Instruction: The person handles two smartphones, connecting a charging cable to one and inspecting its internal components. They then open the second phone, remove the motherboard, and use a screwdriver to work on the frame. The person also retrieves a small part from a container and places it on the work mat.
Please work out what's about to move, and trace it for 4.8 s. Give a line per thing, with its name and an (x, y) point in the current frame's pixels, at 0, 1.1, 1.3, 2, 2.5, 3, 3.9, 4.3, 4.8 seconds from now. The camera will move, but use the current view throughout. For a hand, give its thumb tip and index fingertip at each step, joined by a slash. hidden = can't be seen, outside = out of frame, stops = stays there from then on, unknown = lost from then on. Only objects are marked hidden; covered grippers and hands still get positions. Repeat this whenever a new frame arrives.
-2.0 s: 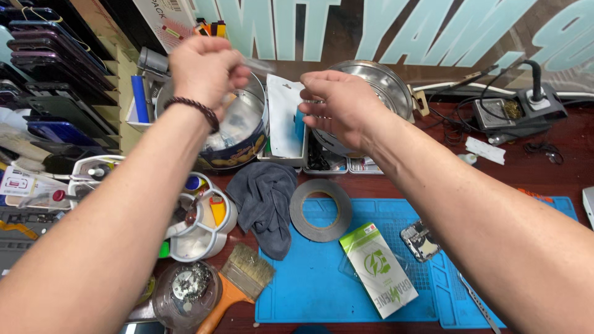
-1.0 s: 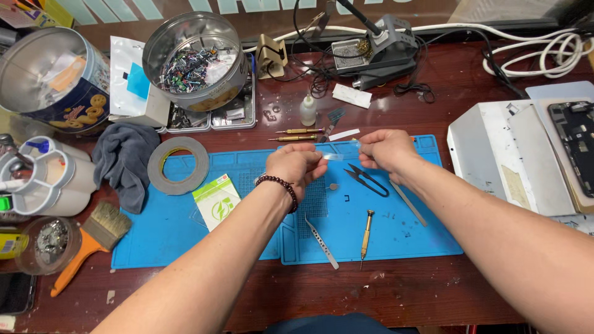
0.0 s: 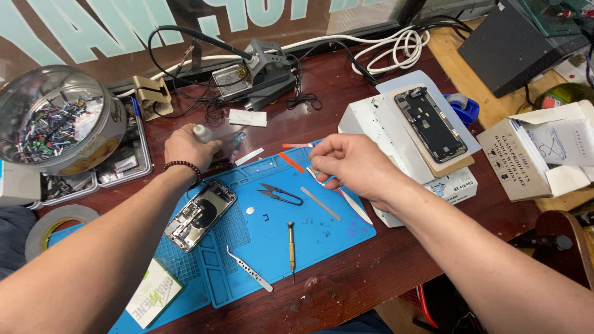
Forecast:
small translucent squeeze bottle: (202, 135) (375, 105) (377, 103) (327, 125) (252, 137) (263, 141) stops
gold precision screwdriver: (291, 250) (291, 250) (291, 250) (291, 250) (291, 250) (291, 250) (400, 90) (472, 50) (454, 54)
left hand: (220, 144)/(205, 135) (349, 127)/(339, 121) (352, 124)/(340, 120) (300, 137)/(282, 128) (244, 150)/(230, 137) (244, 168)/(230, 160) (352, 109)/(337, 102) (390, 117)/(360, 88) (377, 106)/(368, 96)
right hand: (315, 163)/(311, 163) (415, 88)/(412, 91) (414, 88)/(412, 91) (371, 81)/(359, 76) (288, 151)/(285, 148) (298, 158)/(296, 158) (354, 106)/(347, 97) (420, 61)/(429, 18) (405, 65)/(413, 24)

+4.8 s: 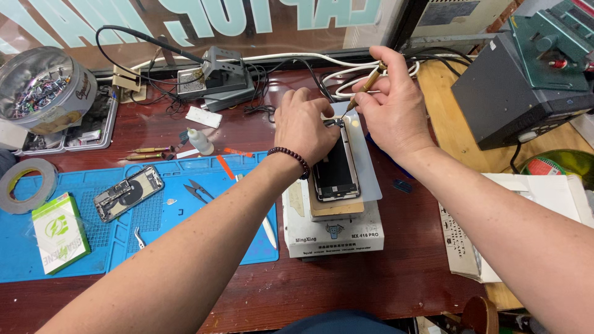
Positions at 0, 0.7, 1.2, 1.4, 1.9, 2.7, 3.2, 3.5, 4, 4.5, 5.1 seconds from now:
gold precision screwdriver: (364, 89) (363, 88) (362, 89) (359, 90) (352, 86) (347, 84) (299, 49) (227, 136) (227, 169) stops
olive-brass precision screwdriver: (143, 157) (143, 157) (143, 157) (143, 157) (143, 157) (143, 157) (143, 157) (143, 157) (143, 157) (161, 159) (146, 97)
left hand: (334, 130)/(329, 119) (337, 126)/(333, 119) (336, 126)/(332, 119) (337, 127)/(332, 119) (343, 120)/(329, 109) (359, 83)/(362, 74) (305, 83)/(305, 73) (249, 155)/(246, 153) (232, 187)/(227, 190) (153, 165)/(157, 158) (154, 101)/(146, 99)
right hand: (360, 94)/(372, 52) (359, 95)/(370, 52) (359, 94)/(370, 51) (358, 93)/(361, 61) (345, 94)/(357, 81) (351, 103)/(360, 89) (299, 68)/(305, 65) (306, 66)/(307, 57) (365, 92)/(361, 87) (376, 99)/(372, 96) (386, 63)/(384, 54)

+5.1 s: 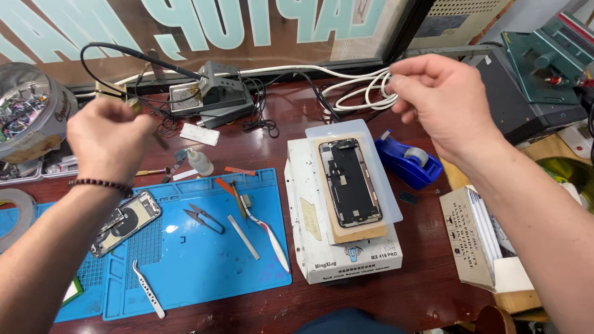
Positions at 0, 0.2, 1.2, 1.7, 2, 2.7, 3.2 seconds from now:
olive-brass precision screwdriver: (144, 121) (282, 85) (386, 111) (387, 114) (388, 114) (383, 125) (374, 125)
left hand: (144, 119)/(135, 117) (264, 79)/(260, 72) (338, 141)/(335, 136) (342, 145)/(335, 132) (342, 144)/(335, 137) (340, 145)/(334, 137) (308, 108)/(307, 116)
right hand: (394, 80)/(390, 70) (336, 90)/(336, 67) (365, 110)/(374, 73) (364, 112)/(374, 76) (365, 111)/(374, 76) (348, 120)/(364, 112) (347, 117)/(357, 108)

